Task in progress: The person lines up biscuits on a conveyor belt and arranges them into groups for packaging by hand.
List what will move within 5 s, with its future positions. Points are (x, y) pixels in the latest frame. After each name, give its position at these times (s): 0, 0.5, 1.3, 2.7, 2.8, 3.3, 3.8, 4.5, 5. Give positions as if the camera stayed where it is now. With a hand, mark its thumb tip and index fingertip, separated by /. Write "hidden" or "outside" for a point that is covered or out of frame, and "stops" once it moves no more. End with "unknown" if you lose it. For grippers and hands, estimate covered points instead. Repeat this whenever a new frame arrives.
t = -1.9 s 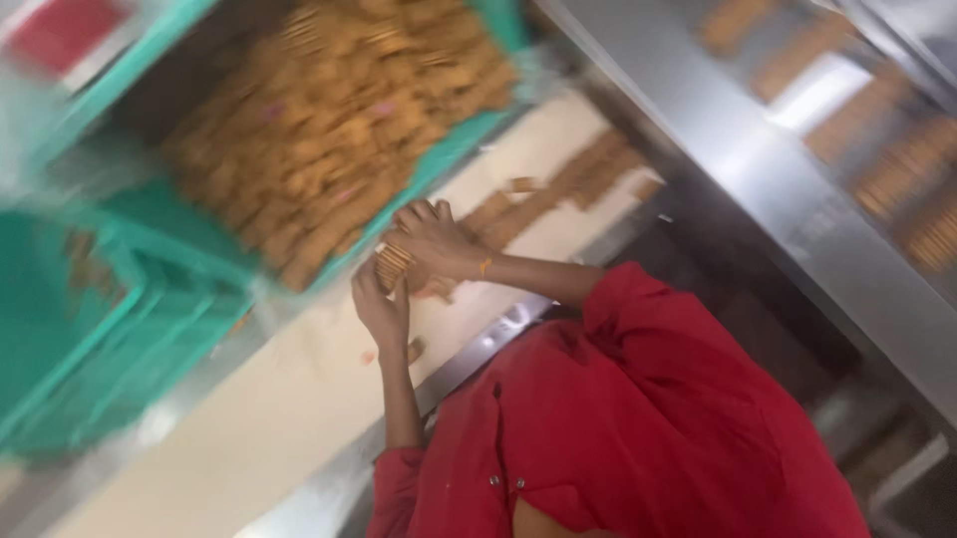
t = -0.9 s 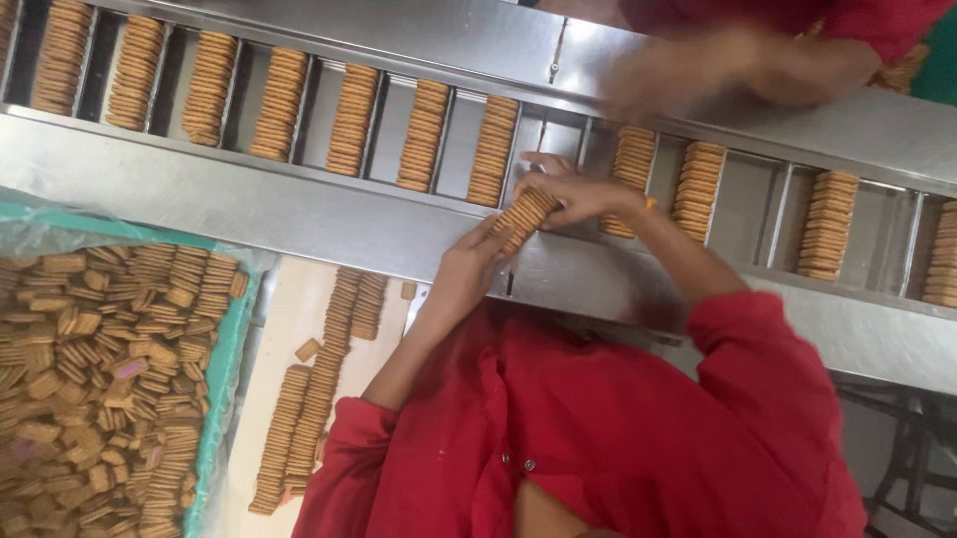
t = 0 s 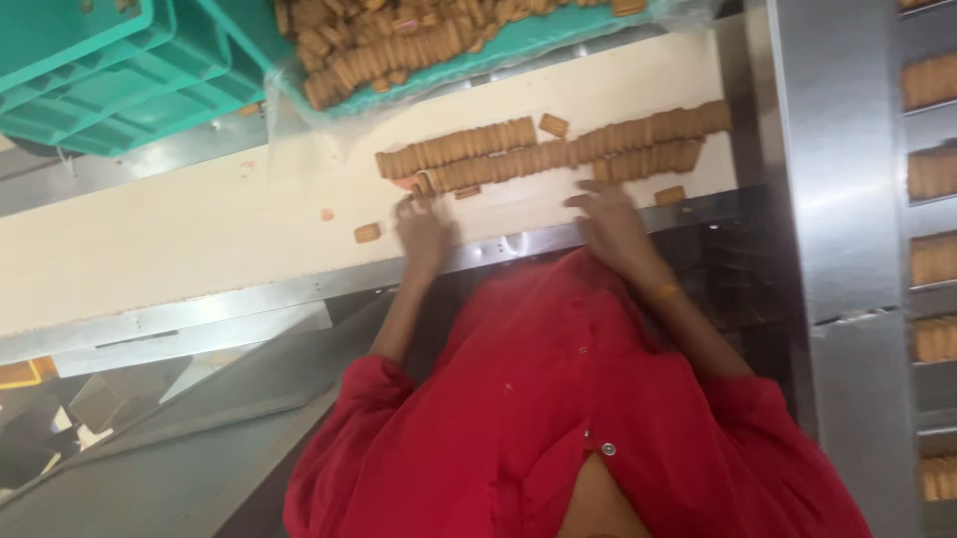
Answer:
stack of brown biscuits: (467, 173) (467, 173) (445, 185) (850, 393) (878, 387) outside hidden hidden hidden
stack of brown biscuits: (486, 140) (486, 140) (486, 140) (486, 140) (486, 140) (486, 140) (486, 140) (400, 162) (737, 232)
single brown biscuit: (366, 233) (365, 207) hidden hidden hidden hidden hidden hidden hidden
left hand: (452, 215)/(436, 192) (373, 207)/(357, 201) (418, 210)/(402, 176) (863, 435)/(884, 434) (883, 431)/(894, 423) (750, 324)/(788, 327) (341, 197)/(297, 172) (359, 181)/(342, 164) (468, 185)/(451, 153)
right hand: (586, 217)/(575, 201) (448, 196)/(441, 189) (480, 181)/(476, 164) (909, 394)/(899, 387) outside/(936, 376) outside (472, 171)/(468, 151) (427, 168)/(425, 140) (712, 241)/(746, 218)

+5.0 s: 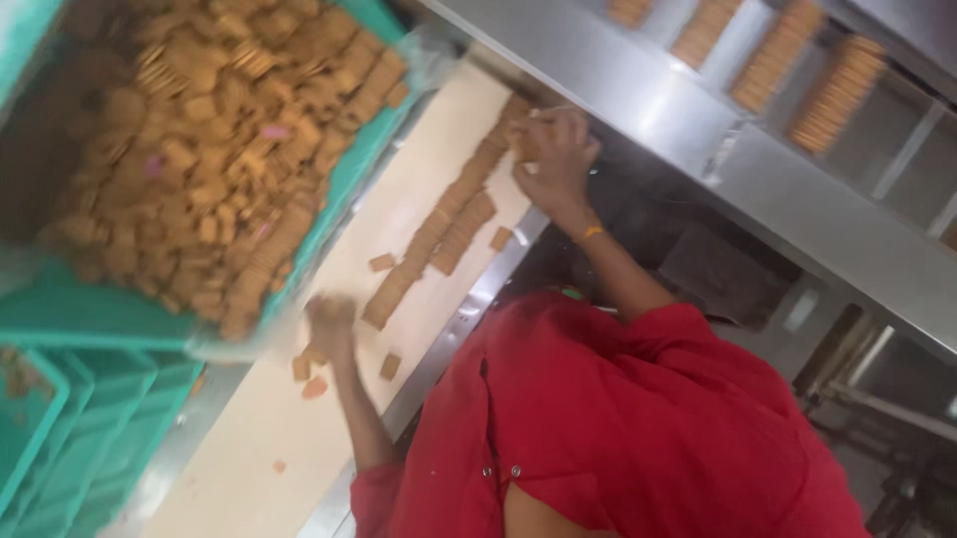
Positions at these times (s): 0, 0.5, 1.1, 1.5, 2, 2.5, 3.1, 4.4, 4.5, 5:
stack of brown biscuits: (529, 142) (787, 191) (808, 92) (786, 49) hidden hidden hidden hidden hidden hidden
stack of brown biscuits: (464, 232) (464, 232) (464, 232) (464, 232) (484, 260) (535, 239) (858, 254) hidden hidden hidden
stack of brown biscuits: (320, 341) (363, 370) (363, 370) (363, 370) (363, 370) (363, 370) (363, 370) (380, 402) (370, 397) (383, 404)
left hand: (348, 297)/(315, 289) (751, 200)/(774, 156) (746, 171)/(761, 124) (648, 245)/(654, 202) (426, 343)/(390, 331) (455, 306)/(431, 293) (857, 282)/(891, 237) (423, 382)/(377, 384) (398, 398)/(345, 406) (399, 391)/(376, 392)
right hand: (516, 165)/(512, 131) (749, 217)/(779, 167) (790, 122)/(798, 67) (719, 169)/(717, 158) (488, 292)/(468, 267) (534, 256)/(520, 234) (855, 276)/(898, 241) (566, 320)/(552, 293) (506, 351)/(493, 304) (478, 341)/(468, 327)

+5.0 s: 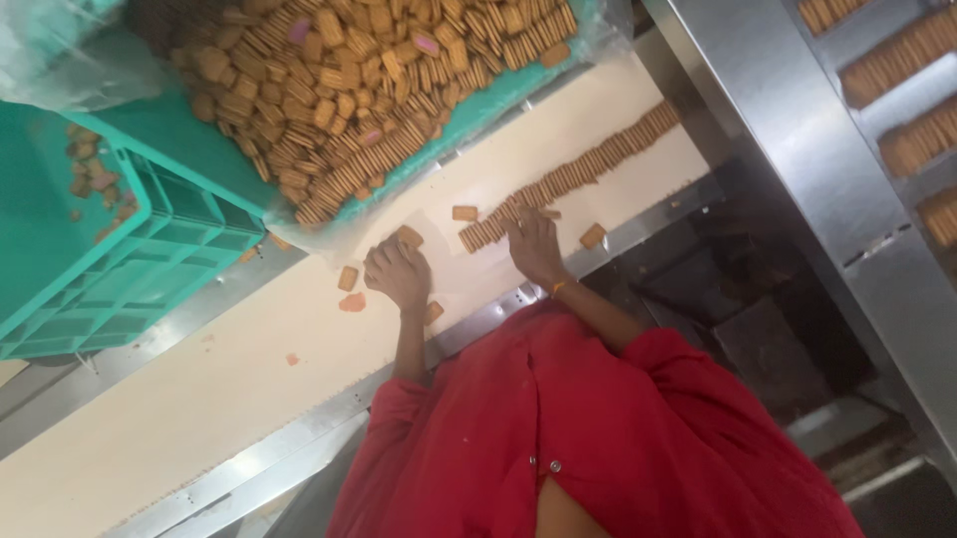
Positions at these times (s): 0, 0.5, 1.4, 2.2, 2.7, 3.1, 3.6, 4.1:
stack of brown biscuits: (392, 256) (306, 288) (343, 294) (576, 172) (931, 167) (948, 99) outside outside
stack of brown biscuits: (568, 178) (568, 178) (568, 178) (568, 178) (568, 178) (568, 178) (568, 178) (624, 216)
left hand: (415, 248)/(392, 237) (327, 269)/(316, 260) (362, 272)/(347, 269) (587, 184)/(575, 160) (912, 225)/outside (919, 134)/(942, 72) outside (630, 270)/(624, 240)
right hand: (509, 238)/(507, 218) (504, 254)/(508, 256) (453, 335)/(441, 325) (719, 208)/(726, 179) outside (917, 133)/(931, 64) outside (694, 248)/(664, 236)

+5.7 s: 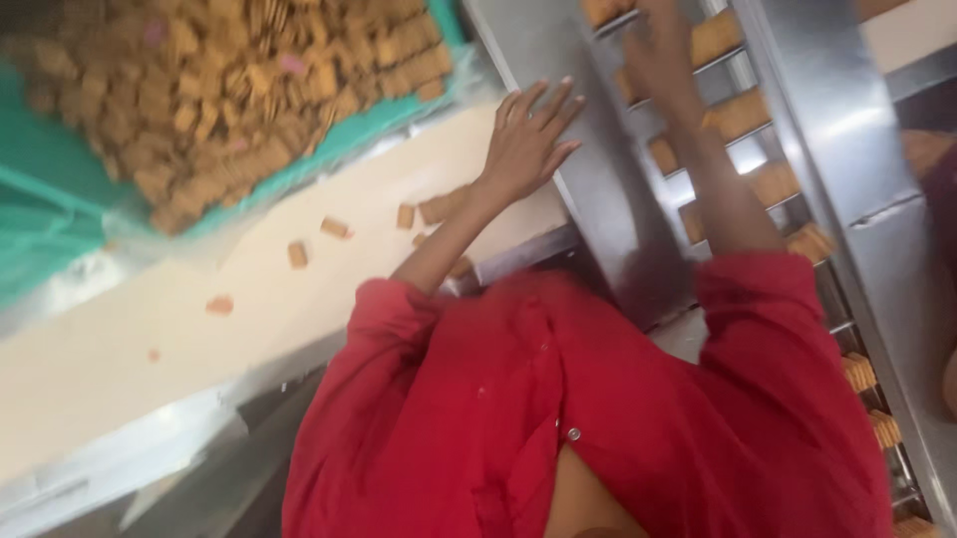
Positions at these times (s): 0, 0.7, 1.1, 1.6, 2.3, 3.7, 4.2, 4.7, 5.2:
stack of brown biscuits: (449, 205) (433, 205) (457, 188) (702, 185) hidden hidden hidden hidden hidden
stack of brown biscuits: hidden hidden hidden hidden hidden (399, 286) (653, 365) (836, 458) (760, 386)
left hand: (561, 152)/(560, 104) (415, 233)/(389, 194) (464, 207)/(449, 172) (666, 220)/(684, 188) (341, 333)/(320, 315) (405, 303)/(385, 274) (618, 364)/(629, 330) (770, 456)/(789, 445) (585, 416)/(584, 383)

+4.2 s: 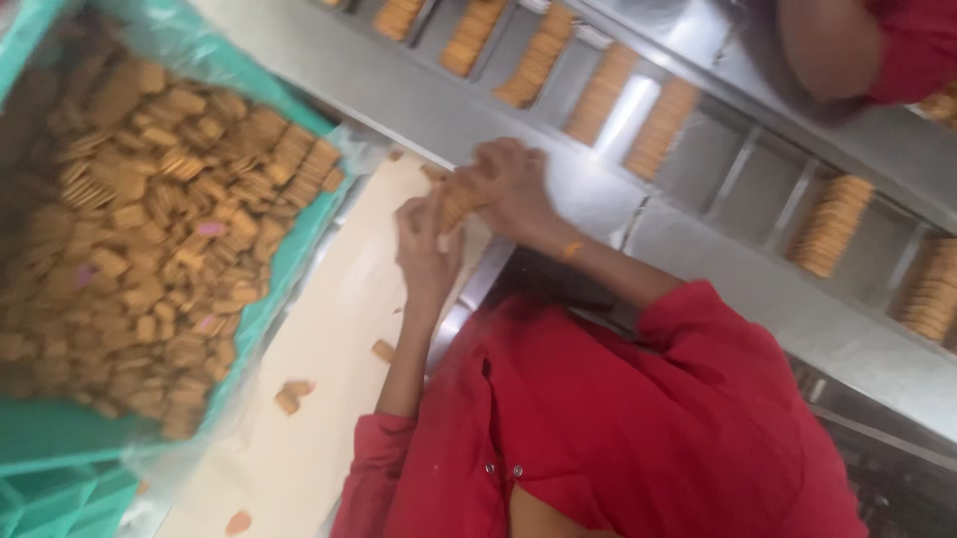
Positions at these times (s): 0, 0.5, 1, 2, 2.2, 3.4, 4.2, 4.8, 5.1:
stack of brown biscuits: (456, 200) (679, 180) (542, 156) hidden hidden hidden hidden hidden hidden
stack of brown biscuits: hidden hidden hidden hidden hidden (338, 387) (639, 182) hidden hidden
single brown biscuit: (384, 351) (384, 351) (384, 351) (384, 351) (384, 351) (384, 351) (384, 351) (384, 351) (397, 487)
left hand: (457, 229)/(433, 192) (655, 226)/(661, 206) (498, 304)/(475, 276) (240, 484)/(203, 504) (245, 488)/(211, 504) (358, 392)/(319, 392) (610, 241)/(601, 218) outside outside
right hand: (471, 212)/(461, 181) (677, 199)/(652, 151) (519, 234)/(473, 219) (279, 251)/(268, 220) (275, 252)/(268, 213) (367, 360)/(336, 353) (672, 173)/(642, 139) (450, 509)/(438, 522) (401, 523)/(397, 525)

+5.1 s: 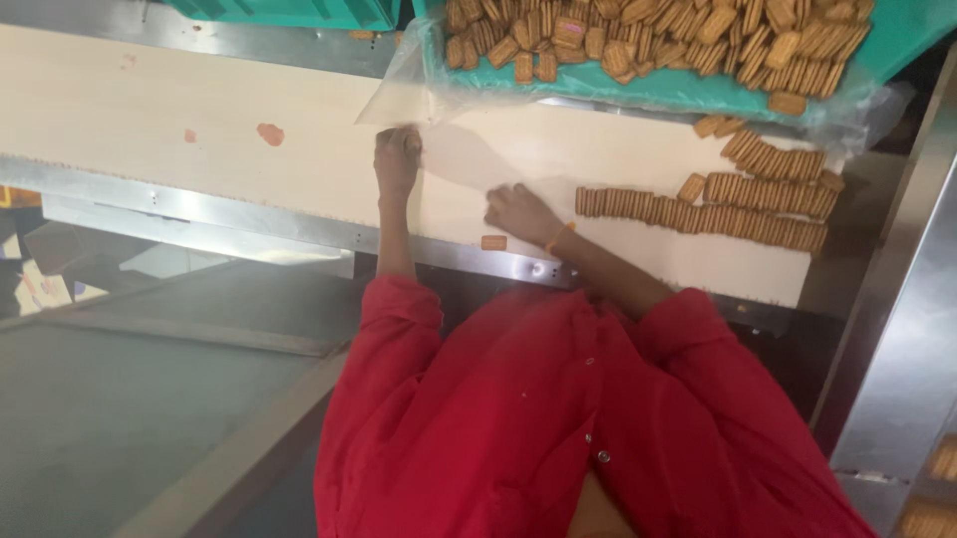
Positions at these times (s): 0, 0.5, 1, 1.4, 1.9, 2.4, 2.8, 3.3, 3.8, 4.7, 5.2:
stack of brown biscuits: (625, 206) (625, 206) (582, 222) (539, 203) (542, 176) (532, 170) (657, 174) (862, 453) (953, 489) hidden hidden
stack of brown biscuits: (730, 223) (730, 223) (730, 223) (730, 223) (730, 223) (730, 223) (730, 223) (730, 223) (730, 223) (588, 277) (609, 311)
left hand: (413, 143)/(410, 132) (518, 201)/(518, 181) (552, 230)/(555, 196) (547, 224)/(541, 180) (534, 208)/(531, 154) (530, 191)/(529, 150) (671, 205)/(686, 166) (893, 483)/outside (907, 496)/(917, 498) (540, 280)/(533, 250) (589, 307)/(592, 277)
right hand: (498, 222)/(490, 218) (533, 221)/(527, 212) (627, 233)/(627, 203) (560, 212)/(562, 193) (573, 197)/(567, 168) (558, 179)/(554, 156) (703, 197)/(709, 172) (885, 496)/(934, 483) outside (620, 280)/(623, 265) (614, 295)/(610, 274)

